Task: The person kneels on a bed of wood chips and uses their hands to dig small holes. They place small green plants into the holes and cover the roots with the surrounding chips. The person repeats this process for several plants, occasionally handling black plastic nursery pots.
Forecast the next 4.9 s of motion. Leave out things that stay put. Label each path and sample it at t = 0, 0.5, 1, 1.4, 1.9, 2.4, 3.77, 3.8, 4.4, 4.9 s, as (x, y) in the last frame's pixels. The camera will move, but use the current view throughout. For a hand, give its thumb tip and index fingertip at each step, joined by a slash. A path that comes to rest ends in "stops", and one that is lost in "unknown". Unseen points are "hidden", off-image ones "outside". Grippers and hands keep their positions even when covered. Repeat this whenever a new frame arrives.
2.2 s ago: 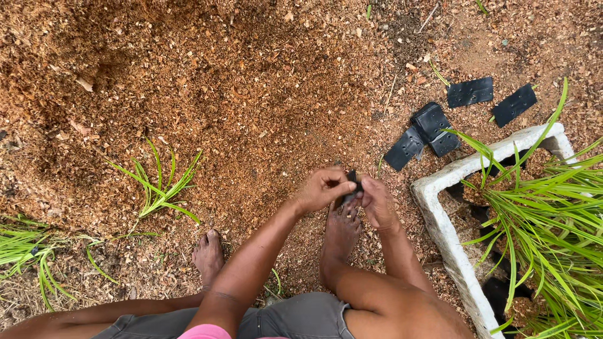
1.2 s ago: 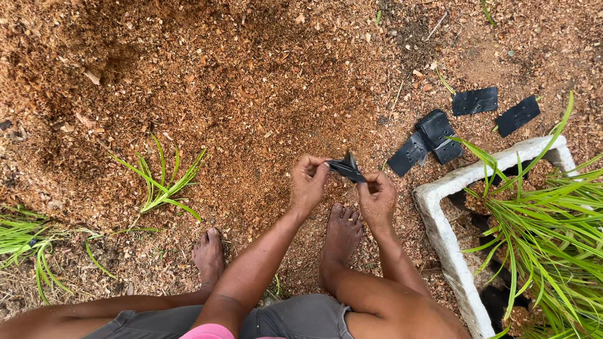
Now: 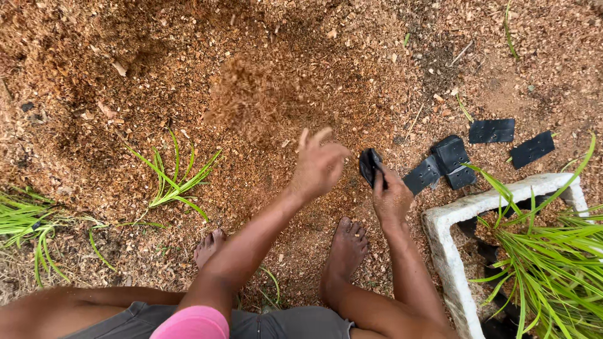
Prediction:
black plastic nursery bag: (370, 167) (342, 172) (339, 180) (337, 176) (320, 178) (317, 177) (317, 159) (317, 157) (326, 161) (376, 151)
left hand: (338, 156)/(344, 148) (341, 190)/(339, 169) (343, 195)/(339, 174) (324, 174)/(333, 177) (315, 197)/(317, 185) (254, 108)/(232, 84) (295, 158)/(289, 143) (301, 157)/(296, 142) (324, 240)/(340, 221) (339, 184)/(350, 165)
right hand: (381, 174)/(377, 167) (357, 183)/(361, 178) (362, 180)/(361, 179) (358, 174)/(356, 170) (332, 176)/(325, 173) (332, 179)/(330, 173) (324, 171)/(324, 154) (324, 172)/(324, 154) (345, 166)/(344, 171) (389, 157)/(398, 165)

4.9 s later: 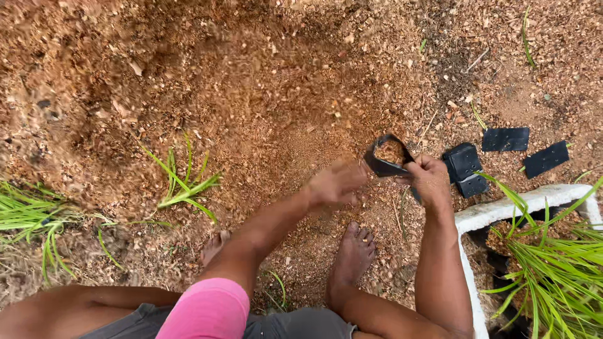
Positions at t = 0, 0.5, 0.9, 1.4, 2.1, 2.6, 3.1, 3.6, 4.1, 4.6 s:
black plastic nursery bag: (388, 156) (336, 165) (336, 165) (338, 169) (341, 174) (340, 172) (334, 176) stops
green seedling with curled roots: (186, 187) (186, 187) (186, 187) (186, 187) (186, 187) (188, 181) (178, 139) (294, 153) (277, 146) (306, 144)
left hand: (349, 189)/(361, 170) (327, 182)/(329, 174) (338, 179)/(344, 170) (341, 190)/(349, 174) (341, 171)/(336, 164) (149, 204)/(150, 205) (200, 201)/(203, 196) (214, 211)/(222, 207) (281, 187)/(281, 186) (54, 220)/(45, 226)
right hand: (402, 164)/(411, 172) (353, 175)/(354, 178) (351, 168)/(350, 175) (356, 172)/(358, 179) (351, 176)/(358, 182) (351, 169)/(353, 171) (258, 215)/(259, 196) (265, 211)/(285, 202) (260, 226)/(277, 207) (299, 182)/(298, 179)

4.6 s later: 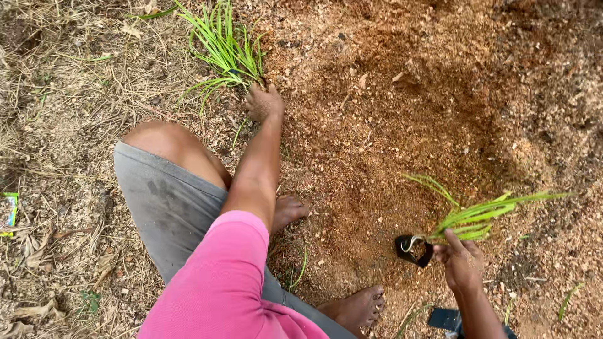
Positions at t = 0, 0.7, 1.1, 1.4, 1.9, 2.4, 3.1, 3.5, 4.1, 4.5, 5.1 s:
green seedling with curled roots: (466, 219) (468, 226) (468, 225) (470, 235) (485, 225) (511, 223) (524, 263) (510, 276) (511, 293) (459, 270) (460, 267)
medium green seedling: hidden (236, 82) (326, 53) (357, 90) stops
large green seedling: hidden (222, 41) (222, 41) (221, 47) (222, 48) (341, 45) (354, 60) stops
left hand: (272, 88)/(258, 83) (262, 81)/(262, 100) (326, 75)/(327, 72) (242, 74)/(232, 75) (263, 72)/(245, 70) (380, 101)/(388, 92) (475, 262)/(481, 255) (465, 268)/(467, 270) (424, 259)/(434, 253) (444, 175)/(462, 164) (449, 250)/(447, 242)
right hand: (448, 233)/(446, 231) (445, 236)/(441, 231) (442, 235)/(440, 229) (444, 240)/(443, 235) (452, 234)/(452, 225) (469, 231)/(469, 226) (484, 264)/(484, 261) (479, 266)/(474, 265) (479, 275)/(474, 276) (438, 256)/(433, 259) (432, 264)/(434, 263)

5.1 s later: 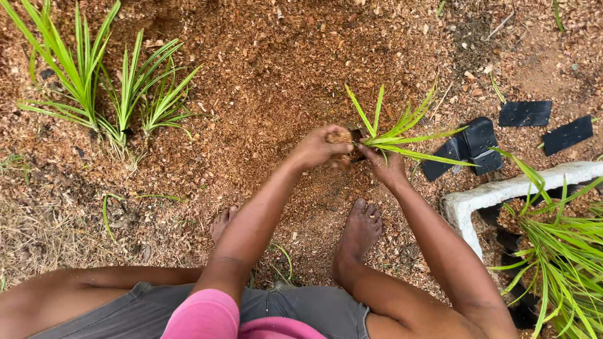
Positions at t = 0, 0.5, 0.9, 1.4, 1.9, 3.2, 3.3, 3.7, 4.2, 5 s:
green seedling with curled roots: (386, 137) (376, 140) (378, 140) (381, 137) (487, 42) (475, 41) stops
small green seedling: (161, 111) (161, 111) (161, 111) (170, 100) (273, 91) (438, 154) (436, 155) (423, 150) (373, 150) (454, 150)
left hand: (347, 150)/(346, 135) (321, 138)/(324, 132) (233, 120)/(233, 116) (186, 124)/(189, 122) (286, 124)/(285, 121) (345, 160)/(359, 139) (344, 161)/(357, 141) (340, 163)/(354, 146) (337, 167)/(345, 155) (338, 142)/(348, 131)
right hand: (365, 157)/(371, 150) (354, 157)/(357, 149) (357, 153)/(361, 153) (359, 152)/(370, 153) (451, 70)/(449, 76) (405, 153)/(413, 148) (402, 152)/(408, 146) (392, 154)/(399, 142) (364, 154)/(368, 150) (422, 144)/(423, 146)

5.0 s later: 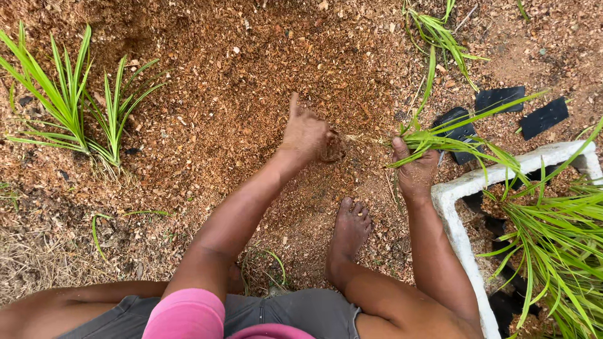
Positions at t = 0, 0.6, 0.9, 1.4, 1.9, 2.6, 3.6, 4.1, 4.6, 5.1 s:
black plastic nursery bag: (331, 147) (335, 147) (334, 149) (325, 151) (328, 147) (325, 148) (327, 151) (338, 154) (336, 151) (346, 151)
small green seedling: (424, 140) (401, 143) (399, 142) (358, 146) (345, 160) (331, 172) (336, 169) (339, 166) (343, 143) (346, 135)
left hand: (314, 143)/(323, 131) (325, 160)/(327, 150) (323, 156)/(329, 144) (316, 171)/(315, 163) (316, 169)/(320, 164) (317, 133)/(324, 119) (309, 133)/(313, 116) (334, 138)/(340, 138) (335, 154)/(339, 142) (263, 153)/(265, 142)
right hand: (392, 137)/(394, 139) (372, 145)/(377, 139) (369, 145)/(376, 135) (346, 152)/(347, 144) (344, 166)/(341, 157) (334, 175)/(330, 161) (344, 170)/(336, 152) (343, 164)/(341, 159) (340, 155)/(341, 152) (342, 153)/(342, 146)

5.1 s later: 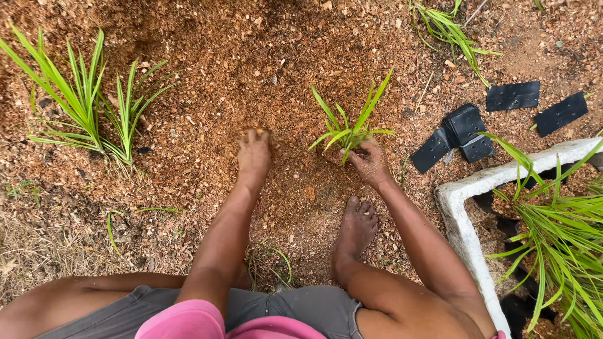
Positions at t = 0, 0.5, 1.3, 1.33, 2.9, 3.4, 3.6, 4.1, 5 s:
black plastic nursery bag: (352, 149) (344, 151) (346, 159) (345, 161) (347, 157) (349, 161) (347, 162) (346, 158) (352, 157)
small green seedling: (351, 133) (353, 131) (358, 139) (359, 139) (365, 151) (358, 158) (363, 171) (325, 158) (369, 148)
left hand: (269, 152)/(271, 140) (322, 153)/(330, 141) (340, 153)/(337, 138) (340, 154)/(337, 139) (332, 174)/(339, 161) (337, 163)/(337, 142) (338, 169)/(335, 145) (303, 131)/(304, 118) (340, 154)/(338, 157)
right hand: (348, 150)/(348, 144) (353, 152)/(353, 151) (345, 162)/(346, 166) (346, 159)/(345, 165) (355, 164)/(355, 159) (362, 160)/(359, 146) (355, 168)/(358, 147) (345, 170)/(359, 150) (355, 165)/(368, 157)

